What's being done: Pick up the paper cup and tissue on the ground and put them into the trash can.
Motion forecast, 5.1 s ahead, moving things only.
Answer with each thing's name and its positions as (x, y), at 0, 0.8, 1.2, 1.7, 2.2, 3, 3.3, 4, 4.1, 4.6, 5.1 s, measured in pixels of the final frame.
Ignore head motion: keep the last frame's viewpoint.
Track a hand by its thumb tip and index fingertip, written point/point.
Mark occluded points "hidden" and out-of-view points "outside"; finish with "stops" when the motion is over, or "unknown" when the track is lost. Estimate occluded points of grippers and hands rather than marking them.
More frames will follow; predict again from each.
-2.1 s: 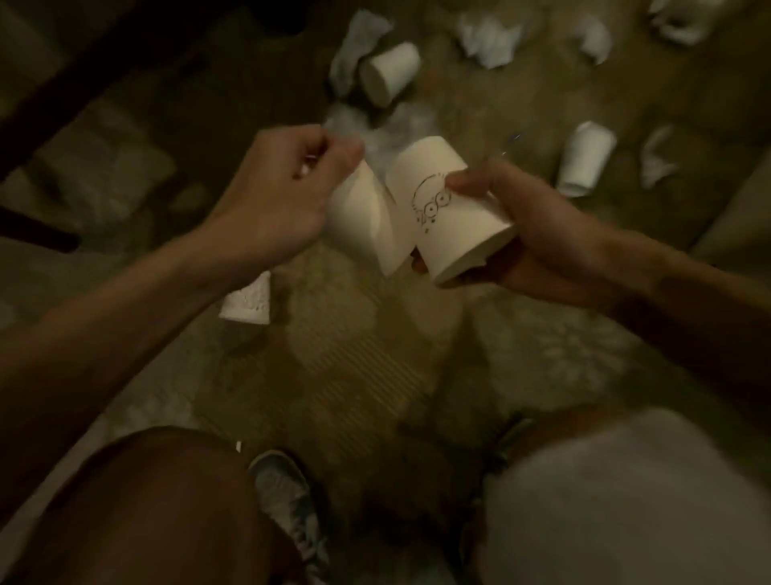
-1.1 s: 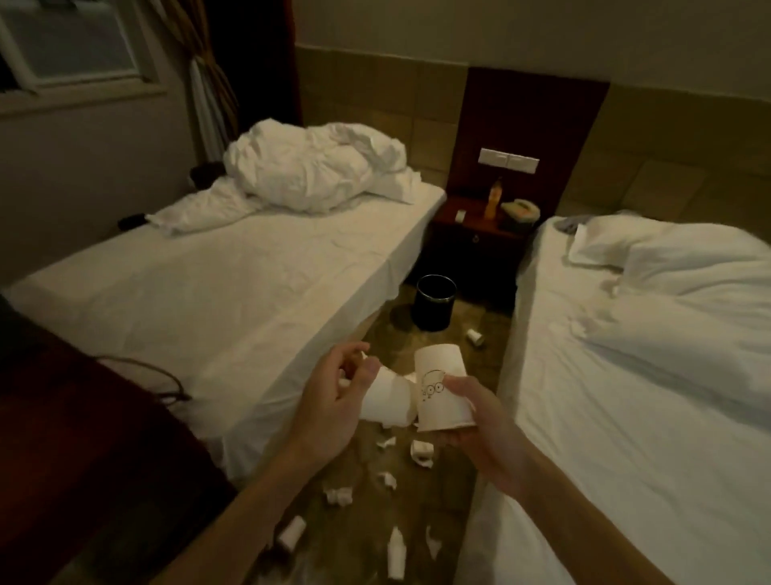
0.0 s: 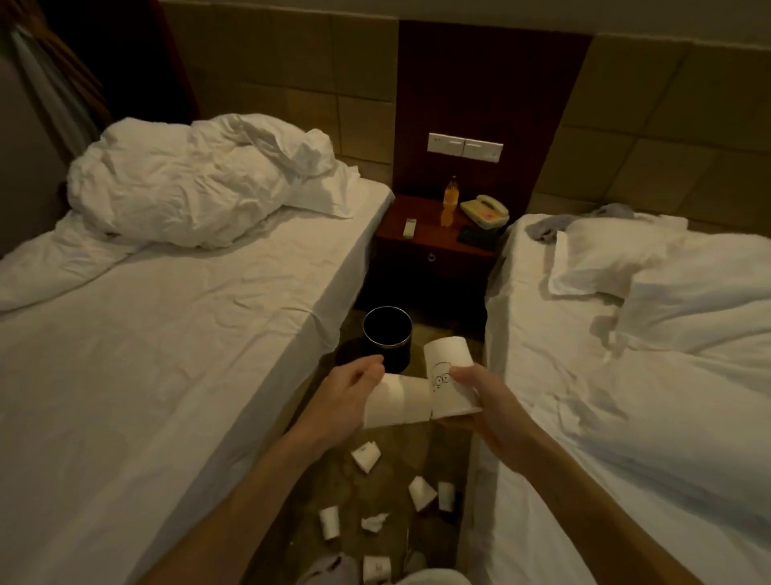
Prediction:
white paper cup: (396, 400) (391, 275) (388, 245) (384, 257) (386, 322) hidden hidden (388, 336) (388, 336) (388, 336) hidden
paper cup with cartoon face: (451, 376) (426, 257) (416, 241) (404, 264) (395, 337) (389, 352) (389, 352) (389, 352) hidden hidden hidden
white paper cup: (440, 379) (440, 379) (440, 379) (440, 379) (440, 379) (440, 379) (440, 379) (441, 379) (442, 383) (442, 387) (410, 406)
left hand: (378, 363)/(381, 348) (381, 246)/(378, 249) (380, 204)/(376, 227) (391, 223)/(382, 236) (397, 301)/(384, 307) (395, 321)/(390, 321) (400, 319)/(395, 318) (434, 369)/(441, 368) (437, 372)/(443, 371) (433, 383)/(436, 382) (403, 400)/(400, 405)
right hand: (446, 369)/(445, 360) (409, 219)/(415, 224) (402, 202)/(404, 205) (408, 225)/(413, 235) (401, 310)/(403, 316) (391, 325)/(390, 328) (402, 337)/(400, 336) (427, 375)/(439, 381) (429, 377)/(441, 384) (428, 377)/(441, 389) (401, 401)/(405, 412)

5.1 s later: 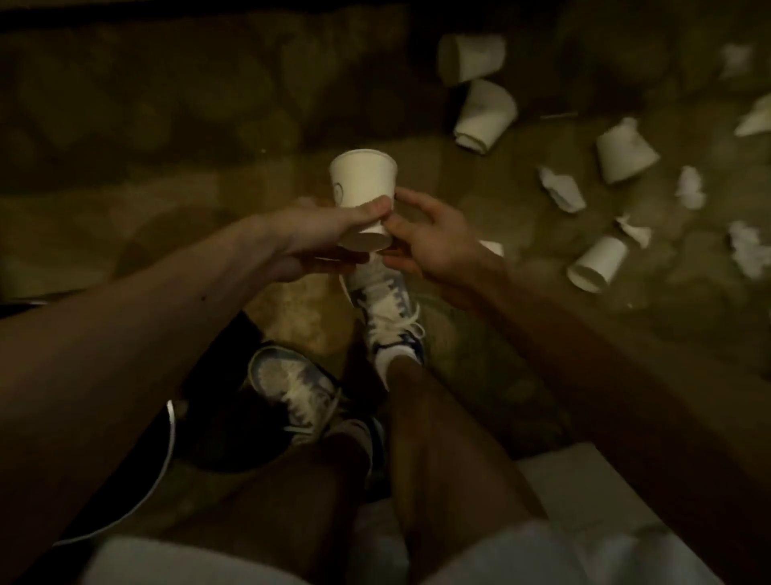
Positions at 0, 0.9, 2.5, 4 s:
white paper cup: (363, 197) (438, 241) (407, 141) (42, 406)
flattened paper cup: (492, 248) (476, 260) (435, 166) hidden
crushed paper cup: (484, 116) (484, 116) (485, 137) (11, 433)
left hand: (404, 204)/(376, 226) (472, 219)/(423, 240) (427, 110)/(428, 147) outside/(55, 436)
right hand: (387, 218)/(396, 197) (480, 275)/(495, 265) (465, 160)/(472, 170) outside

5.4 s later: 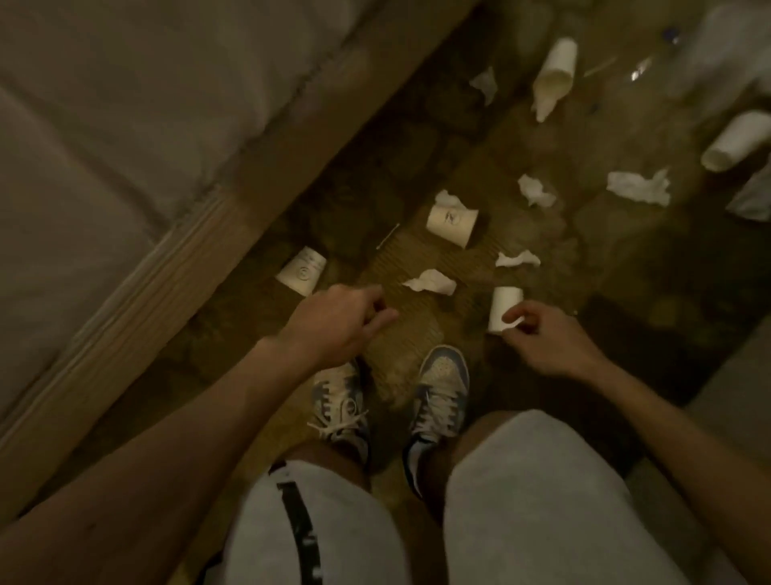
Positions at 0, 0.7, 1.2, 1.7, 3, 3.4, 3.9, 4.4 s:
crumpled white tissue: (430, 282) (443, 284) (439, 261) (400, 257) (367, 286) (361, 280) (377, 275) (441, 254)
small twisted tissue: (518, 258) (518, 258) (494, 261) hidden hidden hidden hidden hidden
left hand: (401, 305)/(389, 305) (443, 302)/(449, 291) (445, 241)/(440, 264) (414, 204)/(430, 221) (364, 223)/(382, 244) (357, 234)/(374, 255) (372, 226)/(385, 236) (456, 204)/(467, 221)
right hand: (502, 331)/(499, 315) (491, 272)/(507, 258) (493, 257)/(497, 258) (405, 236)/(414, 230) (367, 257)/(361, 259) (390, 240)/(386, 231) (389, 246)/(386, 252) (497, 204)/(498, 197)

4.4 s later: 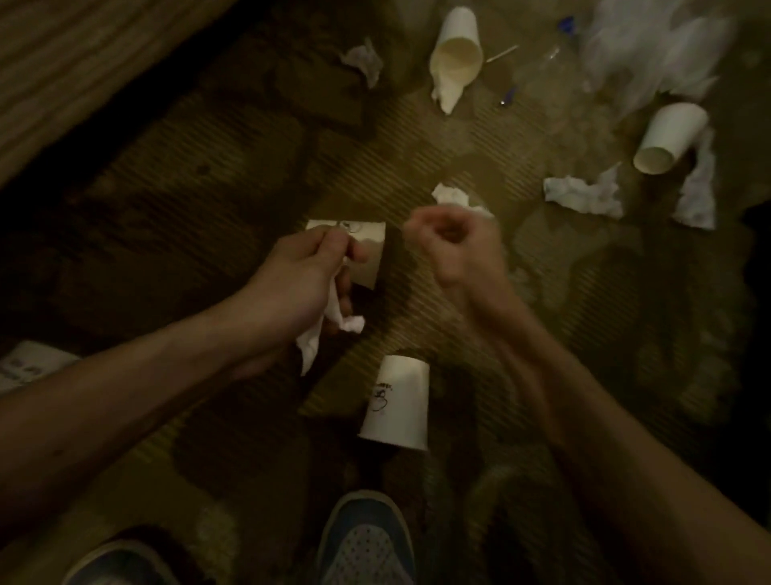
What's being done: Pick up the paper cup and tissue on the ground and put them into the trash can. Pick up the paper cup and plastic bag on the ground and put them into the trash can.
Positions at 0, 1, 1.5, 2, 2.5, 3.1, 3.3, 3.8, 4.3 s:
paper cup with cartoon print: (359, 245) (359, 245) (359, 245) (359, 245) (359, 245) (359, 245) (345, 250) outside hidden
crumpled white tissue: (325, 323) (332, 342) (378, 285) (402, 265) (385, 282) (268, 290) (276, 286) outside hidden
cotton swab: hidden hidden (400, 214) (423, 200) hidden hidden hidden hidden hidden
crumpled white tissue: (455, 198) (357, 292) hidden hidden hidden hidden hidden hidden hidden
large crumpled tissue: (584, 194) (584, 194) (584, 194) (535, 189) (430, 215) hidden hidden hidden hidden
left hand: (340, 223)/(367, 253) (351, 236)/(386, 281) (428, 203)/(430, 244) (443, 191)/(447, 227) (410, 166)/(450, 210) (278, 229)/(288, 268) (283, 238)/(287, 254) outside unknown
right hand: (414, 220)/(413, 208) (353, 285)/(343, 291) (517, 211)/(528, 197) (537, 187)/(519, 210) (427, 228)/(416, 222) (352, 232)/(336, 239) (332, 258)/(347, 207) outside unknown

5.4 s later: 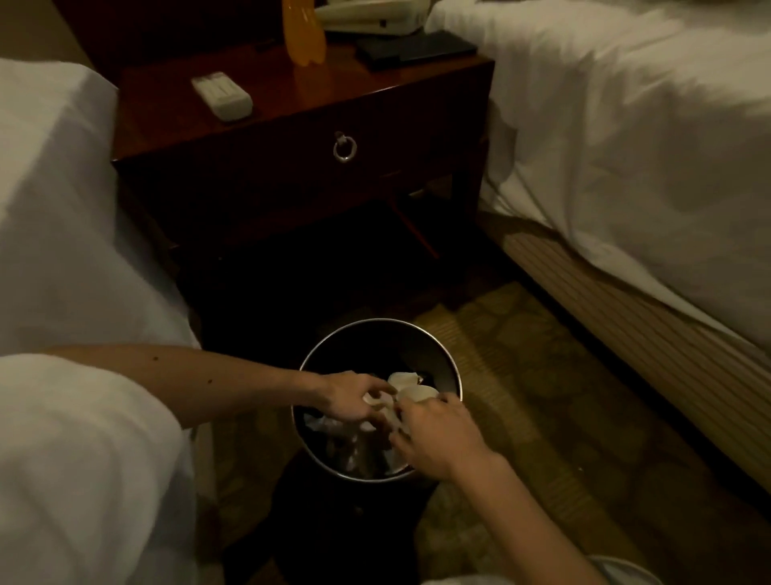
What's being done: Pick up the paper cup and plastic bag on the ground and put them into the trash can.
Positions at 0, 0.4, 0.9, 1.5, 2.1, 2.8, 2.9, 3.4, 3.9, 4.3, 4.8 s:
paper cup with cartoon print: (417, 397) (421, 415) stops
crumpled white tissue: (378, 403) (365, 417) stops
left hand: (392, 413)/(396, 385) (608, 304)/(567, 310) outside outside outside outside outside outside outside outside unknown
right hand: (391, 422)/(395, 399) (677, 406)/(725, 398) outside outside outside outside outside outside outside outside unknown

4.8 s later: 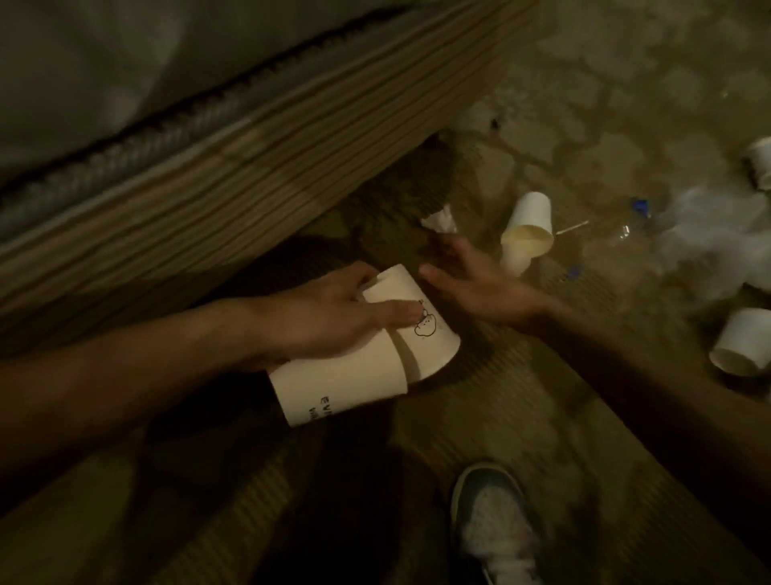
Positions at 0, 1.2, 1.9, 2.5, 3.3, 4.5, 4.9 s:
paper cup with smiley face: (340, 378) (443, 315) (409, 303) hidden hidden hidden hidden
paper cup with cartoon print: (414, 322) (487, 278) (475, 272) hidden hidden hidden hidden
folded white tissue: (516, 258) (509, 260) (502, 282) hidden hidden hidden hidden
left hand: (420, 316)/(399, 299) (483, 259)/(461, 270) (479, 252)/(449, 259) unknown
right hand: (416, 271)/(417, 249) (515, 274)/(511, 250) (499, 278)/(491, 270) unknown

